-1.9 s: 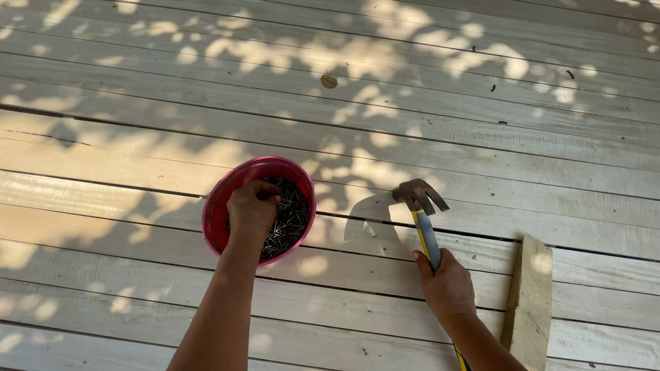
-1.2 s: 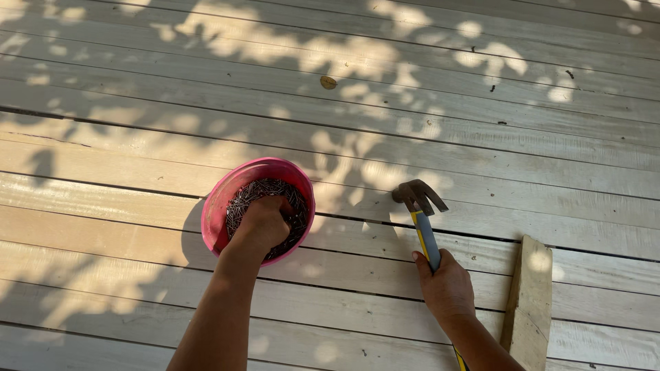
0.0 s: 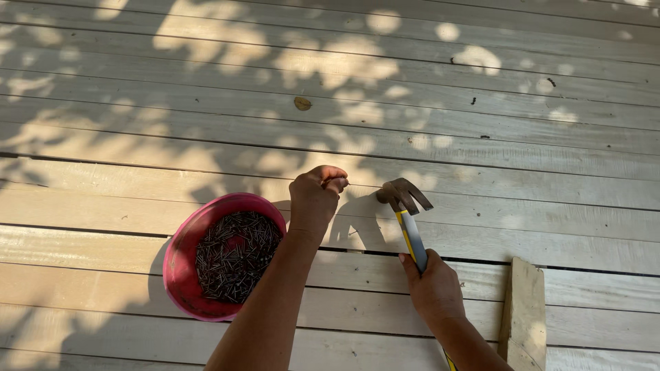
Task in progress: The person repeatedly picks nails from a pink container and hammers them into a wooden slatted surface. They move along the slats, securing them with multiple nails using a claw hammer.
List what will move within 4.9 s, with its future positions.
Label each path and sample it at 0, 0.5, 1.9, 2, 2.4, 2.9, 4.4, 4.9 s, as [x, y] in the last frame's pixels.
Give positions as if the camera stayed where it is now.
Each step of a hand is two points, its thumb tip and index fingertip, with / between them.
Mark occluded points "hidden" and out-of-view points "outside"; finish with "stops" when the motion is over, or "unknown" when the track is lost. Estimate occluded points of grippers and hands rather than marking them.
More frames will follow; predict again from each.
claw hammer with grey and yellow handle: [411, 236] [411, 244] [405, 229] [414, 233] [413, 230] [421, 233] [411, 214] [409, 227]
small steel nail: [352, 184] [363, 201] [363, 198] [363, 198] [363, 198] [363, 198] hidden hidden
small steel nail: hidden hidden hidden hidden hidden hidden [316, 181] [365, 187]
left hand: [342, 178]/[346, 176] [352, 196]/[353, 197] [341, 201]/[345, 202] [341, 198]/[346, 201] [347, 211]/[349, 205] [273, 215]/[263, 204] [306, 173]/[309, 168] [356, 178]/[360, 180]
right hand: [400, 253]/[417, 274] [400, 262]/[416, 283] [395, 253]/[415, 266] [395, 253]/[413, 267] [395, 250]/[413, 269] [408, 255]/[423, 270] [402, 234]/[417, 249] [398, 249]/[409, 264]

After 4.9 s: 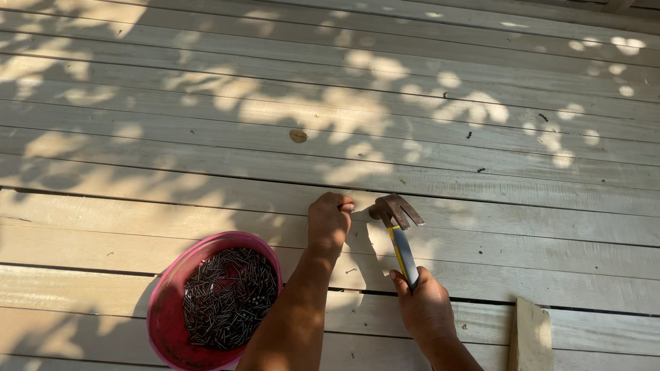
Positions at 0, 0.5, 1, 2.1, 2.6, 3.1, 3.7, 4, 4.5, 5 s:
claw hammer with grey and yellow handle: [402, 250] [403, 254] [405, 255] [396, 226] [415, 231] [415, 228] [412, 222] [415, 228] [422, 230] [420, 233]
left hand: [349, 201]/[352, 203] [359, 201]/[357, 202] [363, 204]/[361, 204] [343, 211]/[346, 212] [344, 215]/[348, 212] [291, 205]/[284, 200] [288, 229]/[275, 213] [291, 229]/[290, 222] [285, 223]/[288, 219] [273, 217]/[279, 212]
right hand: [391, 273]/[403, 289] [392, 279]/[402, 295] [394, 280]/[410, 300] [386, 251]/[406, 270] [393, 251]/[406, 269] [402, 247]/[417, 267] [400, 237]/[416, 259] [404, 243]/[419, 263] [409, 245]/[425, 267] [407, 249]/[421, 269]

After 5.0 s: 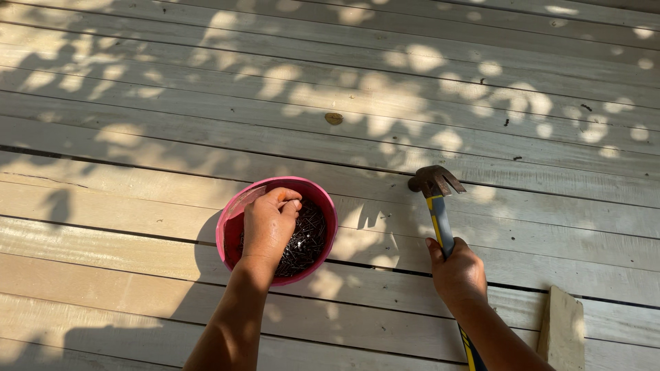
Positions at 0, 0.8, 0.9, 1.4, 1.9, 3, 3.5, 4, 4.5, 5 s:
claw hammer with grey and yellow handle: [441, 224] [427, 225] [427, 228] [431, 233] [439, 225] [425, 211] [435, 222] [448, 232] [429, 265] [423, 291]
small steel nail: [303, 200] [390, 169] [392, 172] [396, 170] [390, 164] [389, 167] [389, 167] hidden hidden hidden
left hand: [295, 200]/[300, 196] [381, 175]/[381, 173] [383, 178]/[383, 176] [389, 177]/[388, 177] [389, 184]/[389, 183] [371, 185]/[374, 186] [379, 195]/[381, 181] [313, 241]/[309, 222] [308, 220]/[308, 211] [304, 218]/[302, 202]
right hand: [427, 239]/[440, 260] [417, 246]/[429, 266] [416, 249]/[429, 271] [419, 255]/[432, 278] [420, 245]/[433, 262] [410, 232]/[423, 253] [419, 238]/[430, 259] [429, 240]/[434, 266] [412, 285]/[422, 306] [409, 313]/[421, 331]

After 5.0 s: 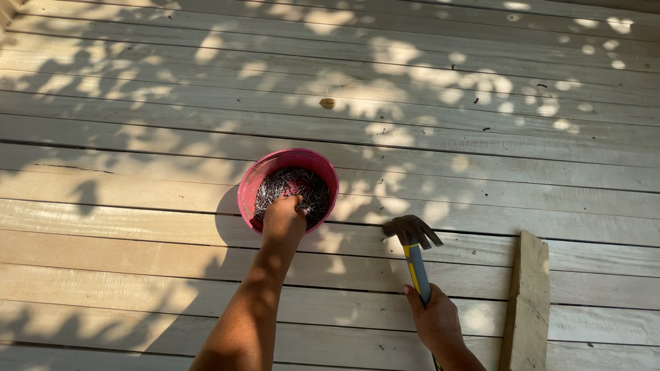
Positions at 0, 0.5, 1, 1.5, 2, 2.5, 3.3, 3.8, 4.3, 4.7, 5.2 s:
claw hammer with grey and yellow handle: [417, 267] [414, 267] [412, 263] [412, 261] [408, 264] [423, 261] [338, 300] [308, 344] outside outside outside
small steel nail: hidden hidden hidden hidden [287, 199] [291, 196] [261, 245] [231, 329] outside outside outside
left hand: [303, 207]/[300, 193] [289, 222]/[296, 206] [282, 193]/[282, 187] [277, 196]/[280, 194] [288, 203]/[286, 200] [288, 199]/[283, 200] [259, 250]/[264, 241] [223, 325]/[227, 321] outside outside outside
right hand: [405, 286]/[417, 303] [401, 285]/[413, 304] [400, 281]/[411, 300] [399, 280]/[412, 301] [397, 283]/[409, 301] [410, 277]/[423, 299] [327, 327]/[344, 346] outside outside outside outside

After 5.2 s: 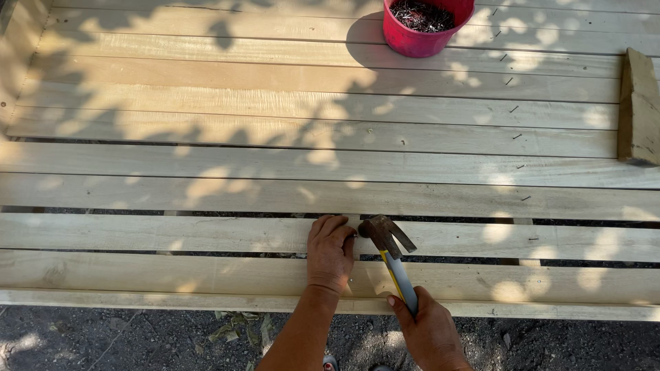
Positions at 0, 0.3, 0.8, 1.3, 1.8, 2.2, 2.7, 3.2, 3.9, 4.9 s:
claw hammer with grey and yellow handle: [398, 274] [401, 277] [405, 283] [402, 282] [394, 267] [405, 222] [443, 174] [421, 201] [442, 173] [393, 214]
pink container of nails: [427, 18] [427, 18] [427, 18] [427, 18] [427, 18] [427, 18] [427, 18] [421, 14] [303, 79] [245, 141]
small steel nail: [356, 234] [355, 233] [353, 235] [343, 227] [346, 229] hidden hidden hidden hidden hidden
left hand: [350, 237]/[351, 232] [351, 236]/[352, 232] [348, 240]/[348, 222] [332, 228]/[337, 227] [333, 227]/[338, 226] [332, 227]/[340, 229] [363, 140]/[366, 125] [398, 86]/[398, 90] [340, 141]/[322, 156] [274, 170]/[278, 164]
right hand: [391, 295]/[407, 311] [395, 299]/[408, 312] [394, 302]/[405, 307] [393, 297]/[405, 291] [387, 293]/[397, 308] [392, 240]/[403, 258] [430, 188]/[441, 212] [410, 213]/[422, 233] [424, 184]/[436, 209] [383, 233]/[400, 250]

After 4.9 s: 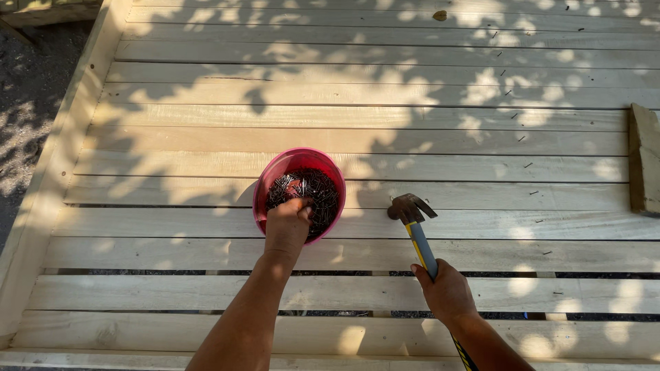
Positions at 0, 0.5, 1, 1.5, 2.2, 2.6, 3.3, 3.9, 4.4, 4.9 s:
claw hammer with grey and yellow handle: [420, 245] [419, 255] [421, 253] [427, 273] [430, 277] [429, 279] [429, 265] [430, 266] [431, 273] [425, 268]
small steel nail: [309, 204] [298, 186] [299, 186] [292, 198] [373, 240] [374, 244] [376, 230] [383, 235] [379, 236] [373, 227]
left hand: [309, 207]/[312, 202] [302, 203]/[300, 203] [300, 204]/[303, 200] [285, 197]/[290, 193] [367, 239]/[369, 240] [369, 248]/[370, 244] [368, 237]/[370, 236] [379, 240]/[380, 237] [377, 241]/[378, 239] [361, 223]/[364, 214]
right hand: [411, 264]/[428, 280] [412, 274]/[424, 284] [410, 270]/[426, 280] [427, 294]/[446, 307] [425, 299]/[442, 309] [425, 300]/[440, 307] [424, 286]/[441, 293] [425, 288]/[441, 298] [425, 297]/[442, 309] [421, 289]/[437, 296]

